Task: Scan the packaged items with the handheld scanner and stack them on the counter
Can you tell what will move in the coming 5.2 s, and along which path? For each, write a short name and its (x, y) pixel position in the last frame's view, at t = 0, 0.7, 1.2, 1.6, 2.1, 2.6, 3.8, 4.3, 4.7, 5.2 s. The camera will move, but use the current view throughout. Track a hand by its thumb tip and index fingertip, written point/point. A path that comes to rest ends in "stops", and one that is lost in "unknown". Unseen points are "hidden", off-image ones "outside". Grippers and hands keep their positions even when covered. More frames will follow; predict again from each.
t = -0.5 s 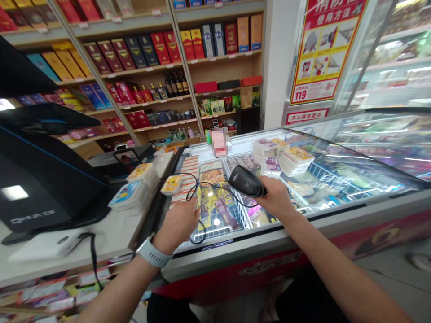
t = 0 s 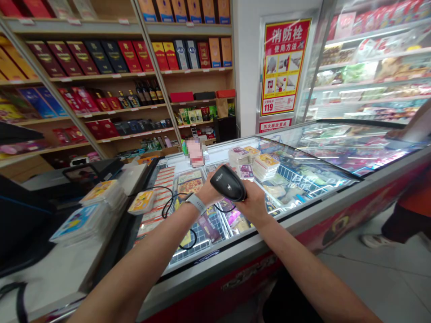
purple-label plastic pack: (246, 171) hidden hidden (193, 188) (172, 189) (178, 180) (179, 178) (161, 181) (139, 194) (138, 200)
left hand: (231, 184)/(235, 172) (248, 180)/(254, 176) (216, 187)/(227, 181) (193, 190)/(199, 181) (172, 194)/(169, 183) (181, 193)/(172, 177) (182, 191)/(172, 176) (158, 193)/(160, 174) (136, 208)/(150, 194) (173, 206)/(179, 192)
right hand: (233, 192)/(235, 186) (233, 192)/(235, 181) (230, 194)/(235, 189) (229, 195)/(234, 189) (228, 195)/(233, 192) (229, 196)/(230, 190) (229, 197)/(225, 187) (229, 197)/(231, 193) (228, 198)/(231, 191) (234, 192)/(239, 190)

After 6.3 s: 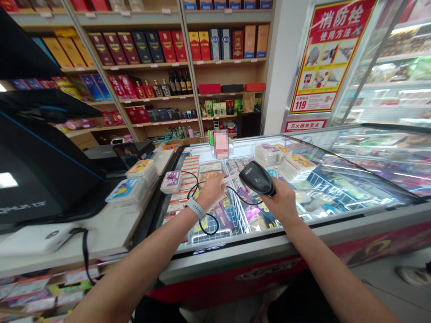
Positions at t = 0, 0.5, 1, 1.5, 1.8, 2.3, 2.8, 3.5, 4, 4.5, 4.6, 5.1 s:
purple-label plastic pack: (230, 178) (212, 178) (210, 179) (208, 169) (208, 167) (209, 168) (187, 166) (176, 175) (169, 176) stops
yellow-label plastic pack: hidden hidden hidden hidden hidden hidden hidden hidden hidden hidden (241, 178) (207, 168)
left hand: (225, 183)/(229, 177) (211, 187)/(210, 172) (210, 190)/(204, 173) (206, 179)/(201, 164) (206, 179)/(201, 163) (208, 178)/(202, 163) (192, 175)/(180, 165) (187, 180)/(175, 168) (250, 189)/(246, 174) (251, 186)/(249, 178) (241, 189)/(241, 178) (209, 175)/(209, 166)
right hand: (259, 189)/(264, 186) (256, 190)/(262, 187) (256, 191)/(262, 188) (257, 192)/(255, 184) (257, 191)/(255, 181) (256, 192)/(256, 184) (257, 193)/(259, 187) (263, 186)/(269, 184) stops

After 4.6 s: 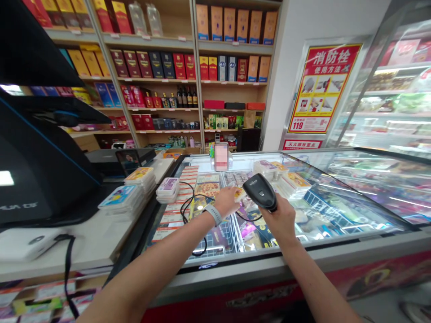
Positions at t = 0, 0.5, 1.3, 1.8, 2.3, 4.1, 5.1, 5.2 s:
black handheld barcode scanner: (260, 192) (259, 194) (248, 204) (248, 204) (250, 201) (272, 189) (261, 192) (260, 194)
yellow-label plastic pack: (238, 193) (208, 181) (212, 184) (212, 184) (211, 184) (169, 184) stops
left hand: (238, 204)/(239, 193) (208, 188)/(209, 179) (203, 186)/(215, 182) (204, 186)/(216, 182) (202, 185)/(214, 181) (272, 205)/(275, 204) (214, 186)/(217, 182) (209, 183)/(215, 181)
right hand: (261, 202)/(267, 202) (258, 205)/(265, 202) (251, 214)/(252, 210) (250, 214)/(252, 210) (252, 211)/(254, 208) (269, 200)/(276, 199) (263, 203)/(267, 201) (262, 204)/(266, 201)

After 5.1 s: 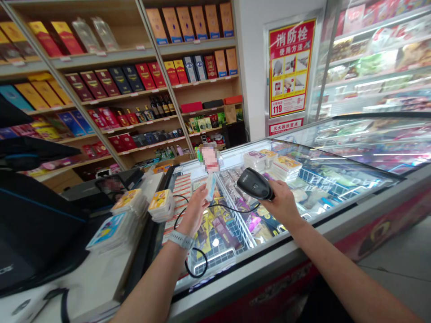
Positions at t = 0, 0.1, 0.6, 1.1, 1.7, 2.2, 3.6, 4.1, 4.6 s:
black handheld barcode scanner: (255, 184) (255, 186) (250, 191) (249, 192) (251, 189) stops
blue-label plastic pack: (211, 187) (209, 187) (208, 185) (209, 185) (211, 184) (155, 188) (156, 198) stops
bunch of purple-label plastic packs: (255, 161) (255, 161) (255, 161) (255, 161) (255, 161) (255, 161) (255, 161) (238, 159) (221, 157)
left hand: (208, 190)/(210, 185) (201, 189)/(207, 185) (198, 189)/(208, 182) (200, 188)/(209, 183) (203, 188)/(208, 183) (163, 192)/(150, 186) unknown
right hand: (259, 194)/(263, 191) (258, 196)/(262, 191) (255, 201)/(257, 197) (255, 202)/(257, 198) (256, 200)/(258, 196) stops

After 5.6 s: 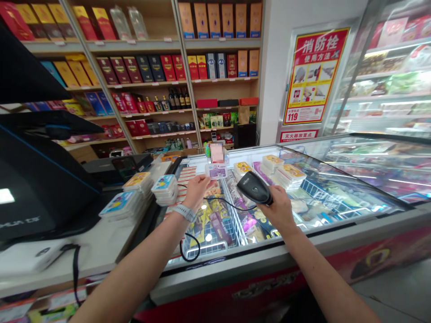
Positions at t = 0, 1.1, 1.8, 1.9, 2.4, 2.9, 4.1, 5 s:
bunch of purple-label plastic packs: (217, 170) (211, 179) (192, 169) (177, 165) (164, 181) stops
yellow-label plastic pack: (242, 169) (242, 169) (242, 169) (242, 169) (242, 169) (242, 169) (241, 169) (203, 183)
left hand: (213, 176)/(213, 178) (218, 189)/(214, 184) (189, 178)/(185, 177) (171, 177)/(169, 173) (156, 188)/(158, 185) (163, 191)/(167, 178) (246, 178)/(241, 164) (192, 174)/(209, 181)

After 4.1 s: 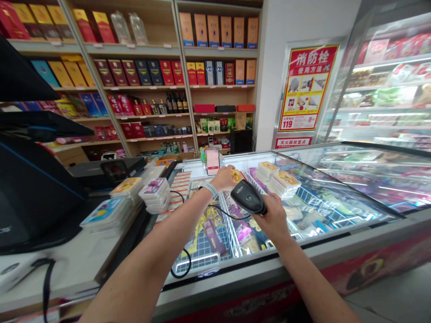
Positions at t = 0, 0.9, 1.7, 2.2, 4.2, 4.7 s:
black handheld barcode scanner: (248, 197) (245, 200) (242, 206) (241, 207) (245, 199) (249, 197)
yellow-label plastic pack: (236, 176) (196, 190) (196, 199) (199, 200) hidden (152, 221)
left hand: (241, 185)/(236, 171) (185, 180)/(203, 188) (196, 215)/(199, 178) (200, 218)/(202, 181) unknown
right hand: (252, 207)/(254, 203) (249, 211)/(251, 205) (244, 217)/(244, 207) (244, 218)/(243, 209) (250, 210)/(251, 203) (252, 207)/(255, 203)

